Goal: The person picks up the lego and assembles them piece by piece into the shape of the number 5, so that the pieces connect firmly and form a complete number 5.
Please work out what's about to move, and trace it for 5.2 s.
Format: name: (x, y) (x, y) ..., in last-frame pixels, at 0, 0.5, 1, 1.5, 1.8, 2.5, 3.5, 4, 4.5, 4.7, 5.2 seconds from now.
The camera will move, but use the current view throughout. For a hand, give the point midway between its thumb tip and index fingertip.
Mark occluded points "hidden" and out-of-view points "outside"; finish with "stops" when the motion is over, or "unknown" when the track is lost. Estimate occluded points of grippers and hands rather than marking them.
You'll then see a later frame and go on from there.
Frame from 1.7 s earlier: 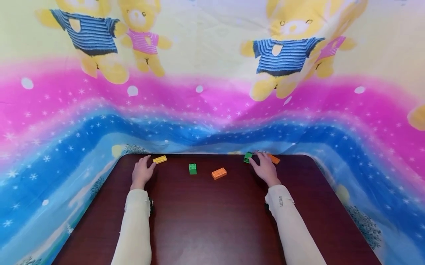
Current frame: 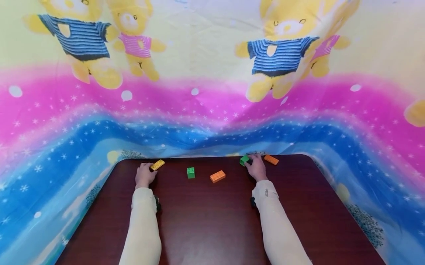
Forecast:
flat yellow lego plate: (157, 165) (158, 166) (158, 166) (158, 167) (158, 168) (160, 169) (168, 170) (182, 178) (191, 189) (191, 194) (191, 200)
left hand: (156, 168) (155, 169) (155, 169) (156, 169) (155, 171) (158, 171) (166, 171) (179, 180) (189, 192) (188, 195) (189, 199)

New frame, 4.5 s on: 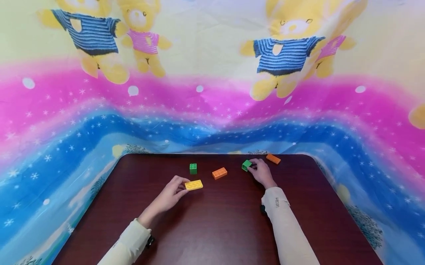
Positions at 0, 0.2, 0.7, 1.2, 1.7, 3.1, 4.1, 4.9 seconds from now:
flat yellow lego plate: (194, 185) (194, 189) (193, 195) (193, 197) (191, 199) (195, 198) (198, 204) (206, 211)
left hand: (191, 187) (191, 191) (191, 195) (193, 195) (194, 195) (199, 199) (203, 205) (210, 212)

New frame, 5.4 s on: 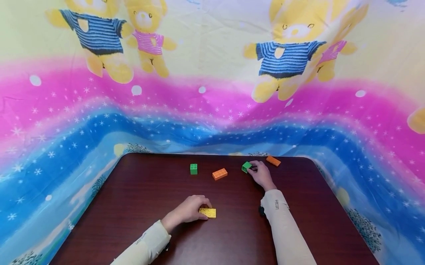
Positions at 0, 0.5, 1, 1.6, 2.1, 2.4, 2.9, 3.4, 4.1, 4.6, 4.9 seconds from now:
square green lego brick: (246, 167) (246, 167) (247, 167) (246, 167) (247, 167) (247, 167) (246, 167) (246, 167) (244, 168) (242, 169) (238, 172)
right hand: (251, 167) (251, 167) (251, 167) (251, 167) (251, 167) (252, 165) (251, 165) (250, 165) (249, 167) (245, 168) (242, 171)

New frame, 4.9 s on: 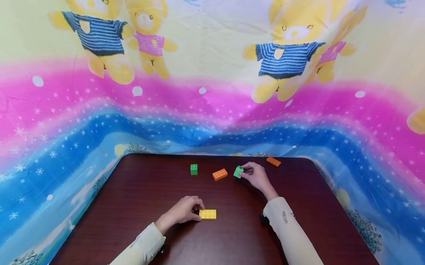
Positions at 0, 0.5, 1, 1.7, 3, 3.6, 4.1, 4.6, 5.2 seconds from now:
square green lego brick: (238, 172) (235, 178) (232, 186) (226, 197) (217, 207) (215, 210) stops
right hand: (242, 172) (238, 179) (234, 186) (229, 197) (218, 208) (216, 211) (214, 213) stops

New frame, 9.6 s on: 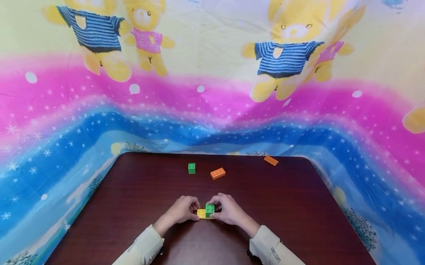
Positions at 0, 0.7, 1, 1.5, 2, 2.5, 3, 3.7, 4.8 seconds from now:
thick orange lego brick: (218, 174) (218, 174) (218, 174) (218, 174) (218, 174) (217, 175) (218, 176) (216, 179) (213, 188)
right hand: (210, 213) (210, 213) (213, 209) (224, 171) (224, 171) (223, 177) (223, 177) (222, 180) (220, 191)

